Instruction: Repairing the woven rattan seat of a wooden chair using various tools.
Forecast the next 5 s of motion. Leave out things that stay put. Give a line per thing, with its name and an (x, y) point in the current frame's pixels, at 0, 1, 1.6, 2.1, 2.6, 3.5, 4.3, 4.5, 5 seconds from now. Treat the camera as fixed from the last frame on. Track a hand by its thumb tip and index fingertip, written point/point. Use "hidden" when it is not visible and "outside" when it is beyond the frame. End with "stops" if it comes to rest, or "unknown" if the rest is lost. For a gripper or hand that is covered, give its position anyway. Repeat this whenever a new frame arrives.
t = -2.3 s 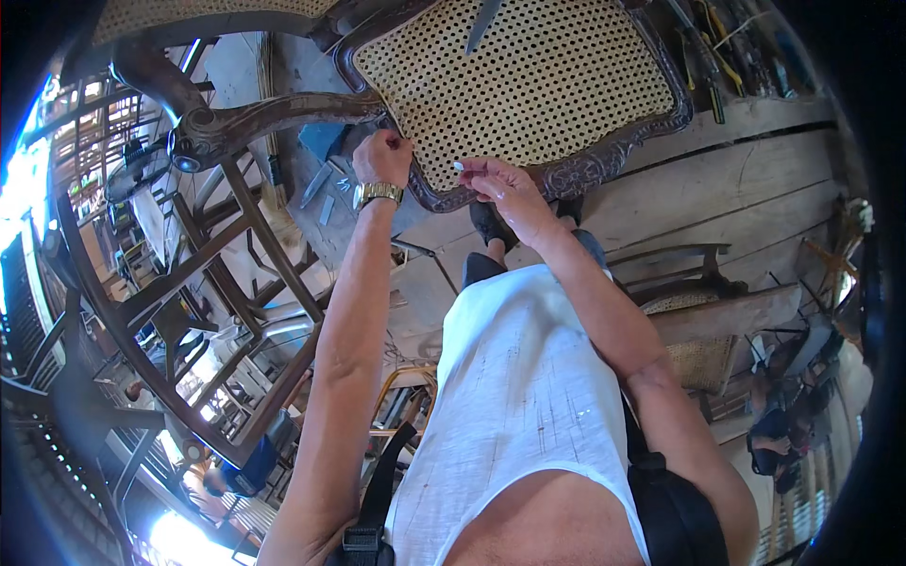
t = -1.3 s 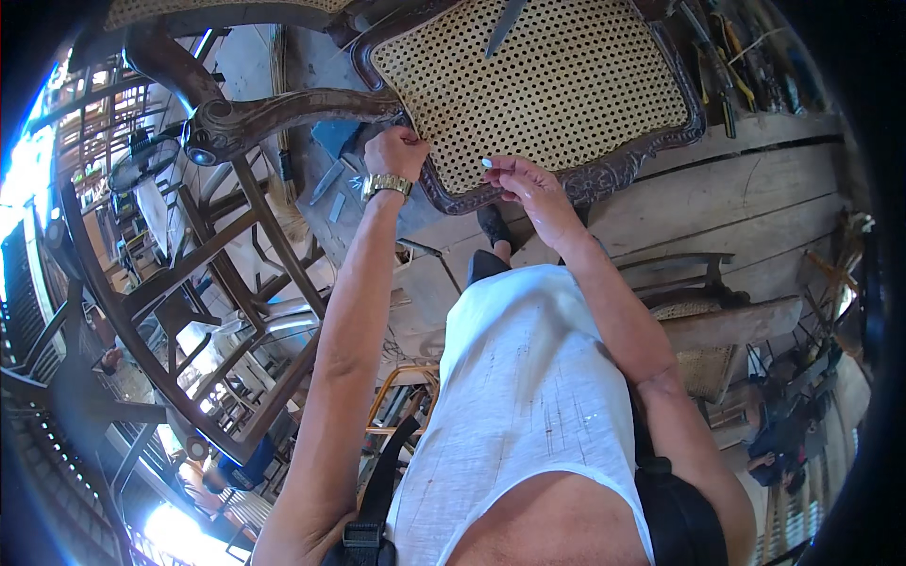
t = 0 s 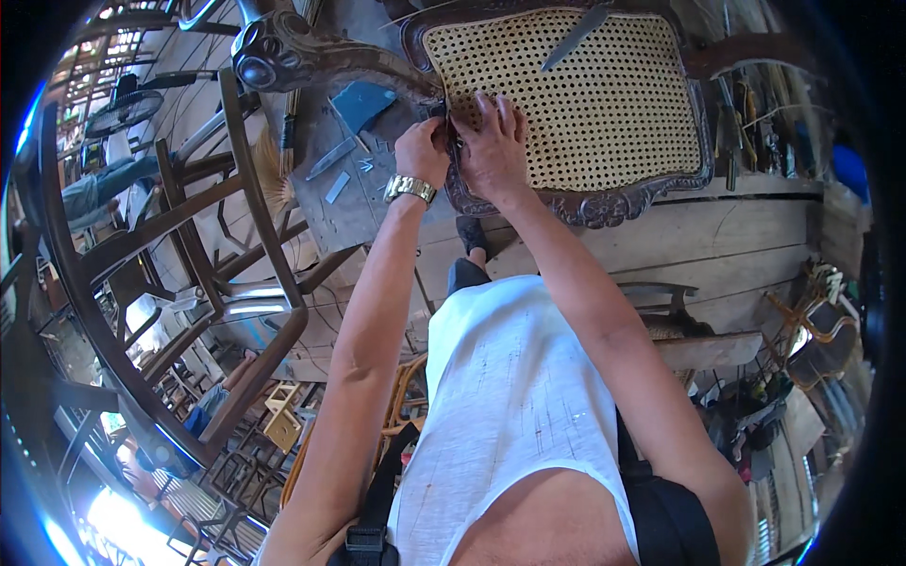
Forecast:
left hand: (437, 137)/(441, 121) (442, 134)/(444, 121) (448, 127)/(446, 118) (455, 120)/(434, 121) (453, 137)/(439, 136) (435, 158)/(441, 152) (458, 154)/(464, 139) (440, 171)/(452, 148) (444, 243)/(431, 220)
right hand: (466, 143)/(457, 118) (477, 148)/(467, 131) (510, 185)/(494, 156) (519, 195)/(506, 166) (485, 134)/(464, 110) (533, 174)/(519, 141) (622, 339)/(636, 331) (639, 318)/(657, 310) (712, 207)/(725, 189)

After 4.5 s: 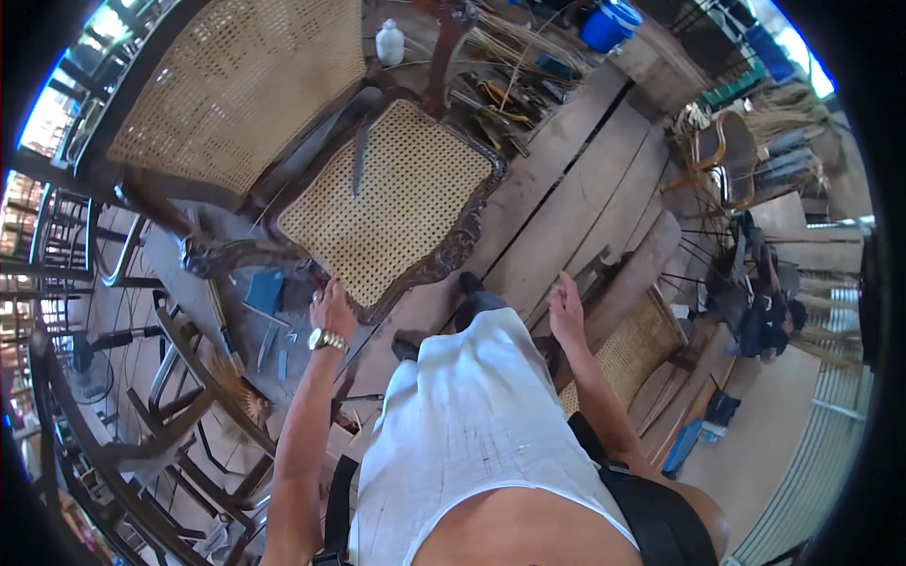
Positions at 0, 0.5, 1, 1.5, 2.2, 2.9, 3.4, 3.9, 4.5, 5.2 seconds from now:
left hand: (342, 308)/(340, 288) (374, 353)/(355, 343) (451, 232)/(430, 222) (408, 359)/(392, 364) (484, 490)/(484, 494) (494, 468)/(492, 473) (492, 466)/(491, 470) (382, 394)/(368, 391) (463, 154)/(453, 156) (464, 152)/(455, 160)
right hand: (555, 293)/(563, 275) (522, 175)/(520, 156) (512, 136)/(504, 122) (441, 249)/(424, 243) (250, 254)/(240, 256) (261, 259)/(251, 264) (261, 291)/(240, 299) (490, 289)/(467, 280) (570, 210)/(554, 198) (551, 130)/(535, 125)

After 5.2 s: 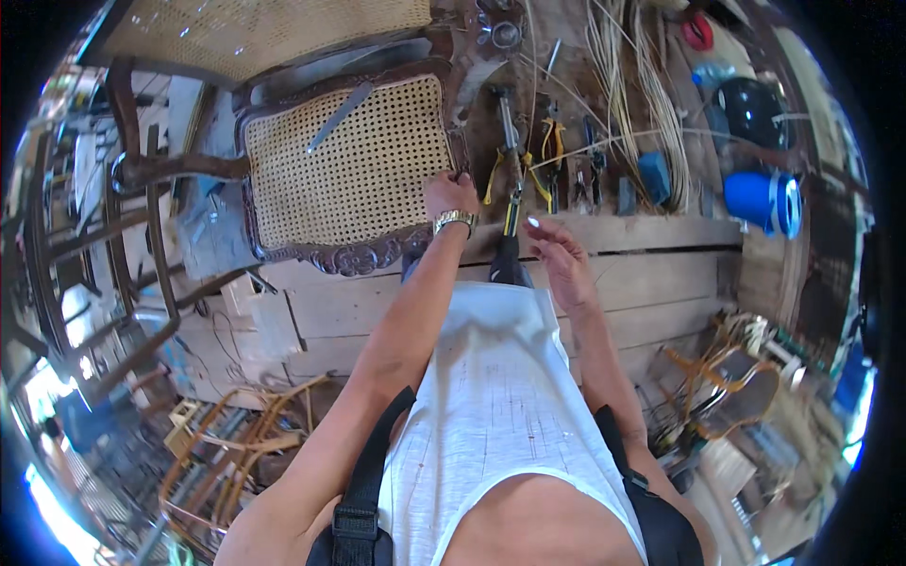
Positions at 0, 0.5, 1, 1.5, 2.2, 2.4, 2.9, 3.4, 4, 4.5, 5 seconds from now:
left hand: (463, 175)/(451, 174) (432, 176)/(431, 174) (428, 174)/(424, 173) (430, 174)/(424, 171) (435, 172)/(430, 171) (433, 173)/(429, 172) (436, 174)/(431, 173) (439, 175)/(434, 171) (445, 178)/(437, 174) (440, 174)/(437, 158) (444, 171)/(442, 143)
right hand: (544, 242)/(537, 220) (481, 174)/(464, 158) (463, 161)/(449, 141) (468, 159)/(457, 134) (483, 170)/(458, 138) (481, 163)/(457, 134) (484, 175)/(473, 149) (480, 170)/(467, 149) (483, 175)/(466, 155) (530, 201)/(520, 188) (545, 212)/(535, 193)

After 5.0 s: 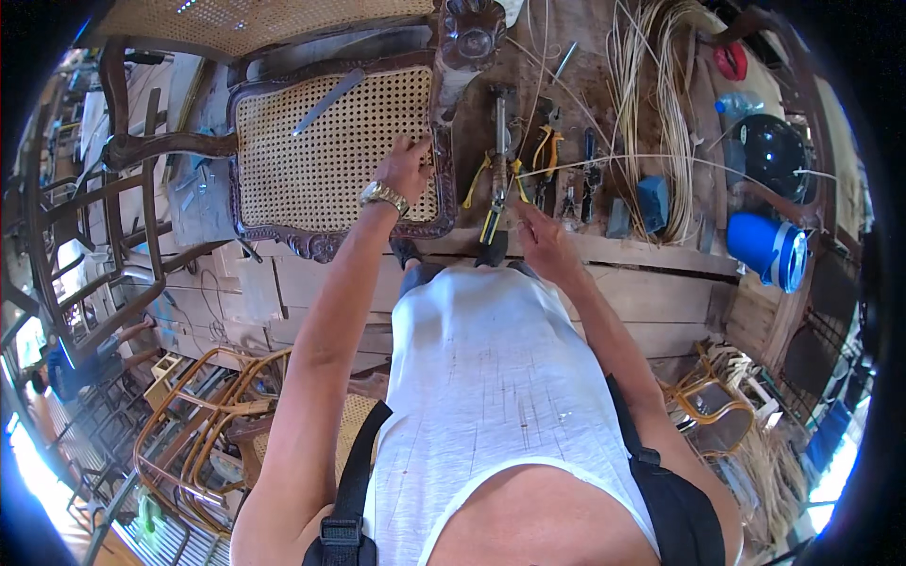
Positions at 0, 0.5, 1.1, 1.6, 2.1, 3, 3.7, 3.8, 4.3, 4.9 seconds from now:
blue sanding sponge: (653, 202) (653, 202) (653, 202) (644, 195) (632, 215) (730, 295) (657, 310) (660, 312) (644, 291) (441, 137)
left hand: (429, 167)/(431, 138) (403, 162)/(427, 140) (407, 176)/(427, 163) (331, 315)/(307, 298) (602, 196)/(596, 181) (660, 318)/(657, 309) (322, 327)/(332, 329) (333, 326)/(343, 328) (385, 364)/(393, 357) (393, 393)/(397, 400)
right hand: (525, 225)/(518, 204) (499, 205)/(493, 179) (513, 203)/(517, 169) (648, 208)/(663, 197) (637, 220)/(637, 216) (735, 299)/(730, 287) (656, 292)/(652, 298) (659, 292)/(654, 304) (639, 278)/(645, 265) (452, 158)/(436, 138)

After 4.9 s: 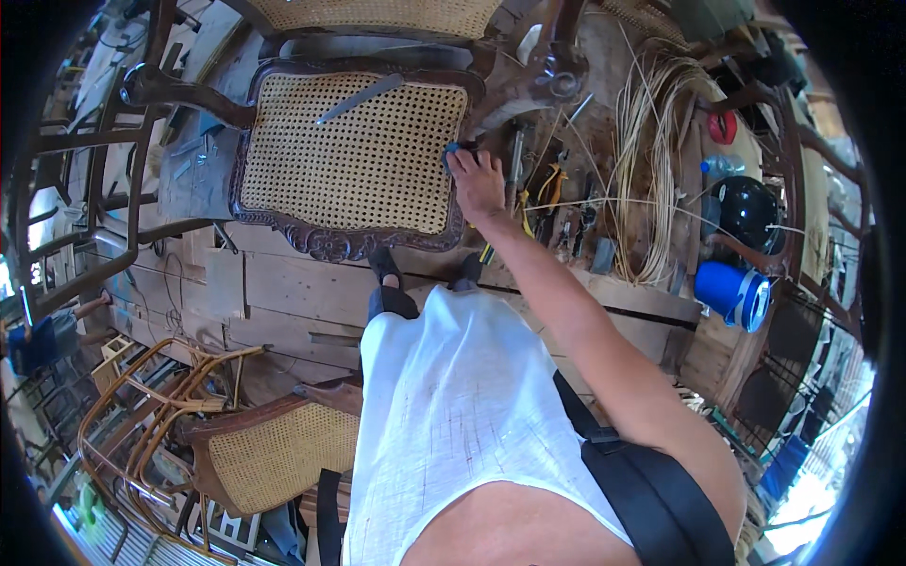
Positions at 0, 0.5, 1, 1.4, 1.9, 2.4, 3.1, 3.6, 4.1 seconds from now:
blue sanding sponge: (456, 156) (446, 164) (433, 75) (451, 111) (469, 152) (451, 183) (348, 145) (246, 77) (338, 70)
left hand: (357, 406)/(359, 413) (359, 400)/(361, 407) (299, 385)/(306, 389) (265, 372)/(269, 374) (276, 376)/(281, 381) (251, 353)/(253, 358) (269, 392)/(275, 395) (266, 390)/(269, 390) (250, 373)/(256, 380)
right hand: (463, 177)/(451, 156) (464, 177)/(446, 156) (451, 81)/(453, 66) (470, 116)/(474, 117) (467, 183)/(472, 174) (474, 199)/(471, 182) (373, 155)/(382, 129) (271, 86)/(258, 81) (358, 78)/(362, 70)

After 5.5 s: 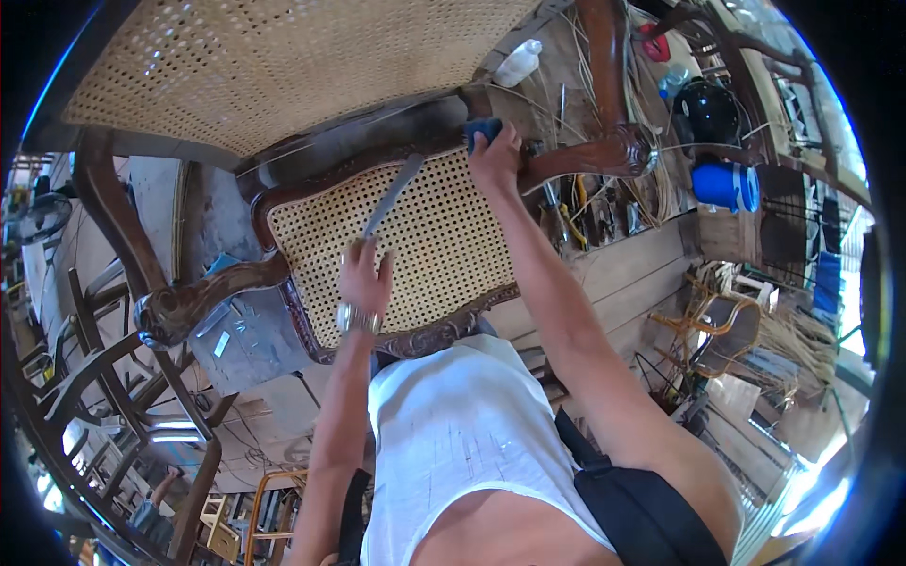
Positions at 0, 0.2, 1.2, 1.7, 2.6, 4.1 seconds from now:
flat steel knife blade: (394, 194) (404, 176) hidden hidden hidden (357, 446)
blue sanding sponge: (481, 133) (479, 140) (488, 138) (350, 164) (277, 210) (431, 235)
left hand: (385, 264)/(373, 254) (391, 205)/(381, 197) unknown
right hand: (482, 135)/(505, 125) (478, 147)/(497, 129) (481, 145)/(492, 134) (353, 167)/(360, 156) (294, 211)/(280, 211) (440, 246)/(442, 223)

